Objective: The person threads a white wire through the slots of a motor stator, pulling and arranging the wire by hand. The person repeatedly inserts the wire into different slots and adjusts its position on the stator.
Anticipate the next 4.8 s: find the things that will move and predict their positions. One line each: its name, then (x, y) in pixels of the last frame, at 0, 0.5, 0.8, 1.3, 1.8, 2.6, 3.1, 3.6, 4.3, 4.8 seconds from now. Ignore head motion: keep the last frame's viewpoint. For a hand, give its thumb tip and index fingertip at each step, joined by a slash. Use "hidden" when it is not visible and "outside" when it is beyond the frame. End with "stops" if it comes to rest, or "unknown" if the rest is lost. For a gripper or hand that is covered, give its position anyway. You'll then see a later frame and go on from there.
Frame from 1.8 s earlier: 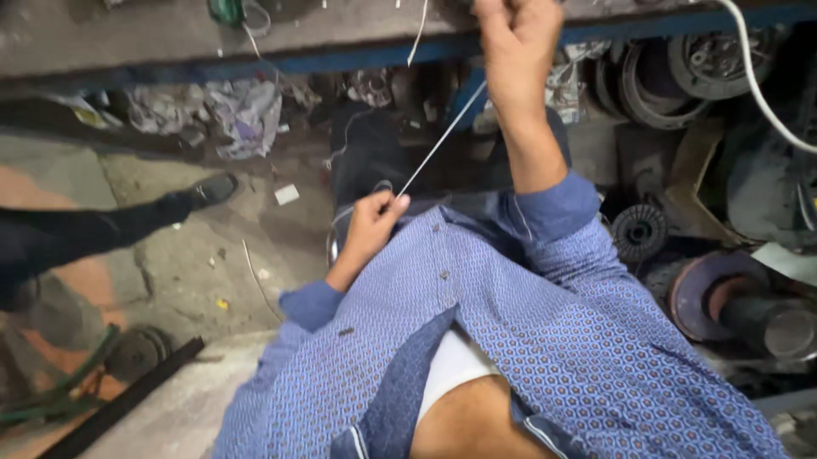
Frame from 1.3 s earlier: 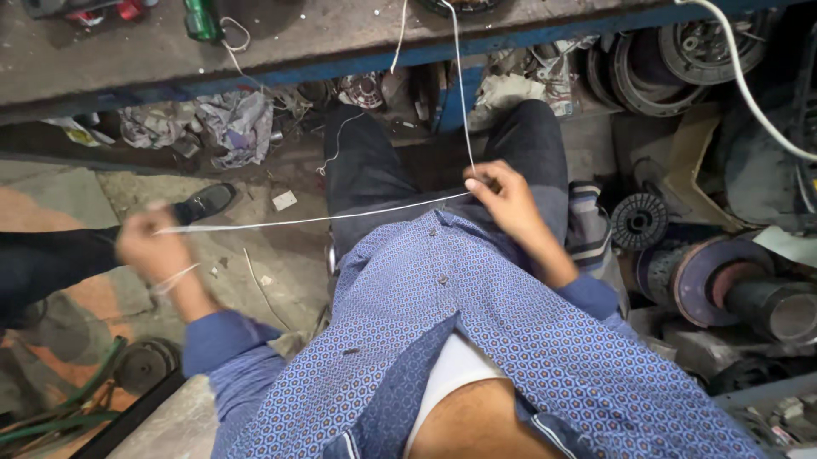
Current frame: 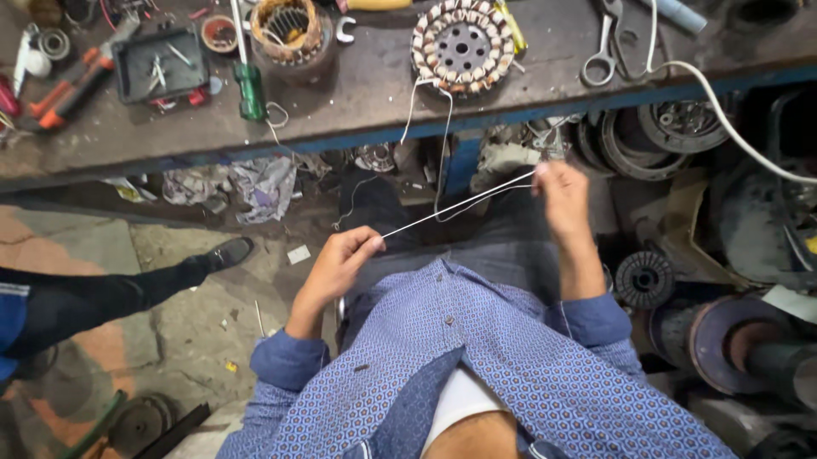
white wire: (460, 204) (434, 215) (439, 211) (454, 200) (483, 203) (442, 157) (461, 96) (446, 173) (439, 176) (440, 177)
left hand: (381, 238)/(382, 246) (455, 220)/(434, 202) (442, 219)/(437, 190) (455, 187)/(458, 171) (490, 174)/(494, 158) (474, 101)/(447, 41) (489, 99)/(448, 43) (451, 99)/(444, 73) stops
right hand: (533, 163)/(531, 179) (444, 220)/(444, 196) (447, 220)/(448, 214) (470, 193)/(470, 186) (509, 190)/(511, 182) (534, 121)/(535, 116) (487, 58)/(487, 53) (481, 52)/(481, 47) (472, 51)/(470, 45) (474, 58)/(471, 51)

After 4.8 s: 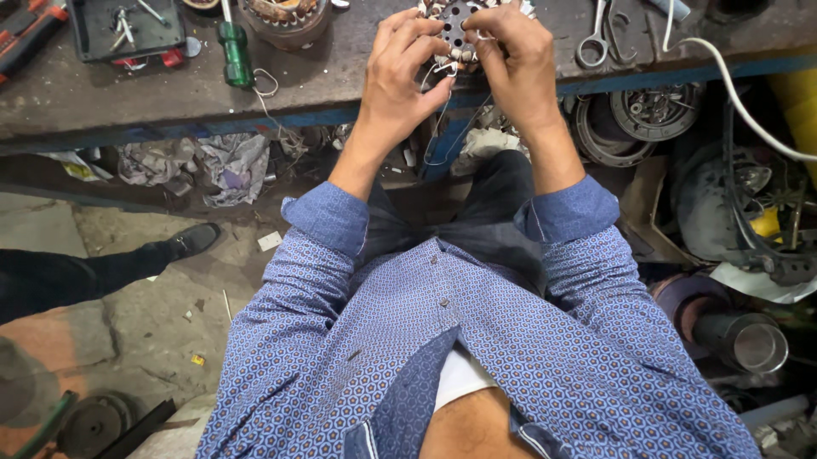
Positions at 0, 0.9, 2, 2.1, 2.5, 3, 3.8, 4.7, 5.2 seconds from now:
white wire: (437, 161) (432, 162) (430, 146) (431, 144) (432, 142) (431, 144) (437, 111) (362, 183) (366, 193)
flat round motor stator with copper coils: (457, 28) (457, 26) (470, 32) (471, 32) (475, 34) (476, 36) (471, 48) stops
left hand: (446, 80)/(441, 52) (446, 79)/(441, 50) (453, 83)/(445, 71) (449, 83)/(442, 74) (443, 79)/(434, 75) (439, 74)/(433, 71) (446, 147)/(437, 133) (264, 302)/(262, 323) (297, 283)/(293, 288)
right hand: (475, 33)/(472, 25) (486, 47)/(469, 33) (459, 59)/(462, 50) (459, 59)/(463, 50) (474, 90)/(476, 86) (454, 81)/(444, 99) (423, 224)/(428, 218) (418, 195)/(419, 193) (420, 140)/(414, 123)

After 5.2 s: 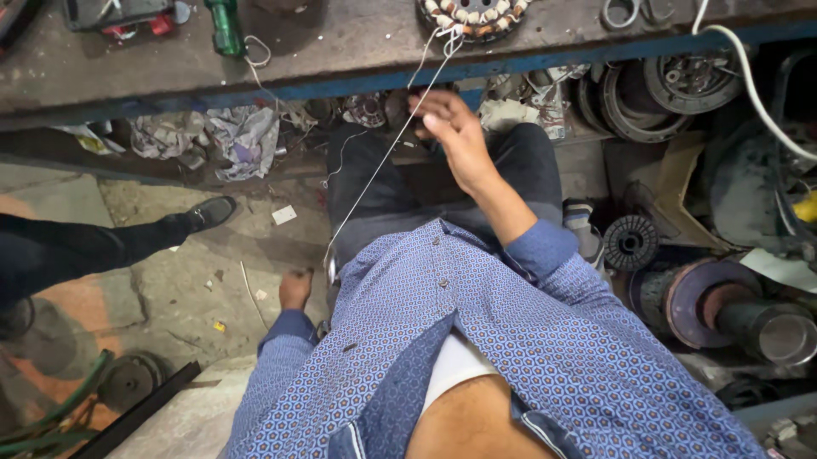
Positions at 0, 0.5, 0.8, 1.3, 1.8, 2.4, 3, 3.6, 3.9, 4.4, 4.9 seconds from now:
white wire: (377, 172) (442, 191) (436, 191) (444, 185) (433, 186) (442, 195) (488, 176) (509, 164) (504, 170) (511, 134) (373, 148)
flat round motor stator with copper coils: (472, 14) (472, 14) (472, 14) (472, 14) outside (497, 14) (496, 15) (503, 24) (501, 23) (478, 31) (478, 31)
left hand: (311, 261)/(307, 265) (317, 260)/(308, 269) (329, 270)/(323, 274) (430, 65)/(425, 41) (474, 25)/(473, 14) (468, 13)/(457, 10) (450, 34)/(456, 21) (461, 46)/(462, 26) (471, 43)/(471, 28) (456, 196)/(471, 214) (404, 193)/(396, 199)
right hand: (430, 116)/(423, 98) (468, 141)/(457, 152) (453, 149)/(442, 158) (465, 132)/(458, 144) (443, 150)/(440, 162) (448, 161)/(446, 169) (513, 147)/(500, 161) (545, 132)/(528, 142) (545, 141)/(524, 151) outside/(591, 48) (405, 214)/(393, 154)

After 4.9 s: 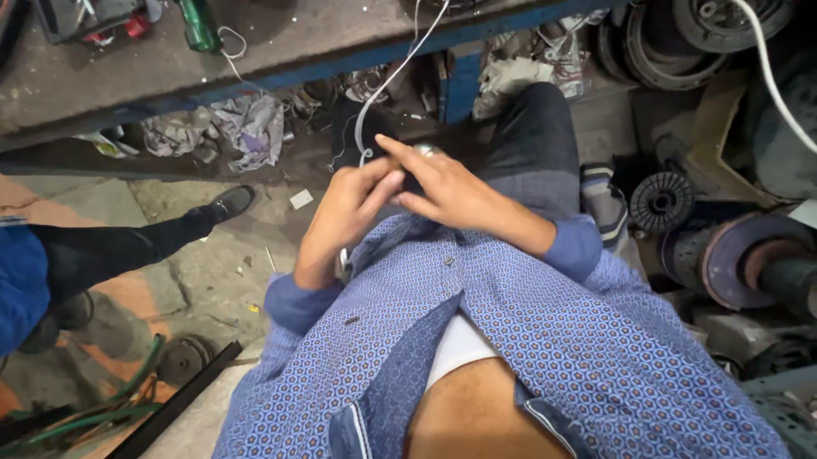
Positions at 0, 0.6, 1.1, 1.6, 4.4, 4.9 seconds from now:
white wire: (361, 134) (442, 116) (416, 155) (437, 117) hidden (463, 100)
left hand: (398, 179)/(391, 185) (326, 168)/(323, 177) (420, 152)/(415, 149) (352, 141)/(350, 143) (452, 5)/outside (472, 9)/(457, 3)
right hand: (401, 201)/(383, 139) (557, 72)/(549, 90) (416, 170)/(412, 143) (520, 94)/(531, 96) unknown

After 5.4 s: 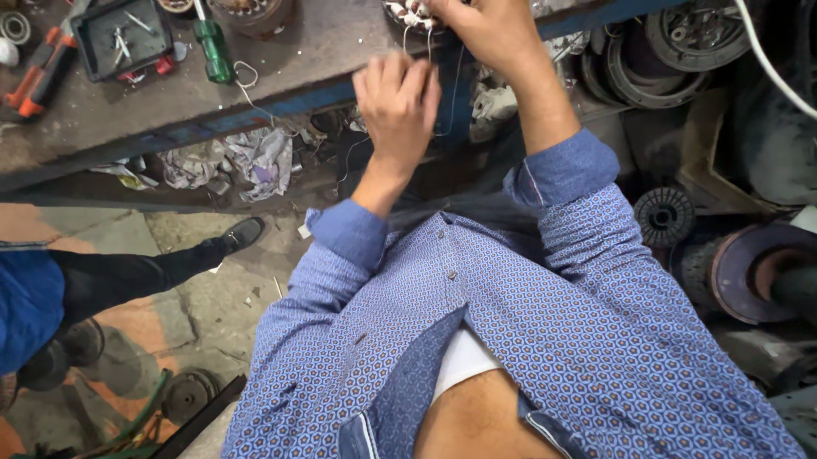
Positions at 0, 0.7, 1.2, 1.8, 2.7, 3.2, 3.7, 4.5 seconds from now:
white wire: (444, 130) (385, 139) (415, 206) (424, 164) (421, 127) (434, 164) (439, 161) (409, 176)
left hand: (435, 77)/(427, 71) (333, 267)/(326, 270) (347, 317)/(338, 321) (360, 155)/(350, 144) (410, 29)/(423, 1) (407, 29)/(420, 11) (423, 175)/(415, 156) (401, 171)/(404, 169)

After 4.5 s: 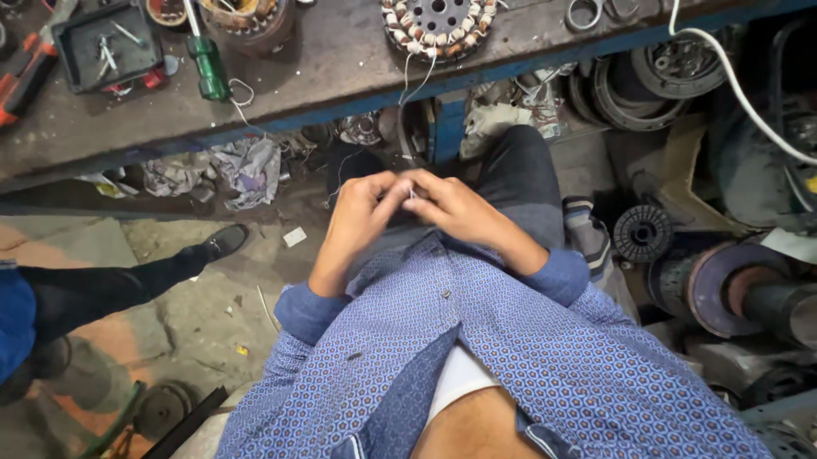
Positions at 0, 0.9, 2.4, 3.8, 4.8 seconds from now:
white wire: (411, 191) (402, 183) (415, 168) (467, 97) (439, 90)
flat round motor stator with copper coils: (439, 20) (439, 20) (439, 20) outside outside
left hand: (404, 186)/(406, 183) (386, 195)/(382, 197) (425, 205)/(394, 146) (475, 50)/outside (449, 49)/outside
right hand: (409, 202)/(401, 185) (402, 202)/(401, 162) (405, 209)/(401, 199) outside (476, 4)/outside

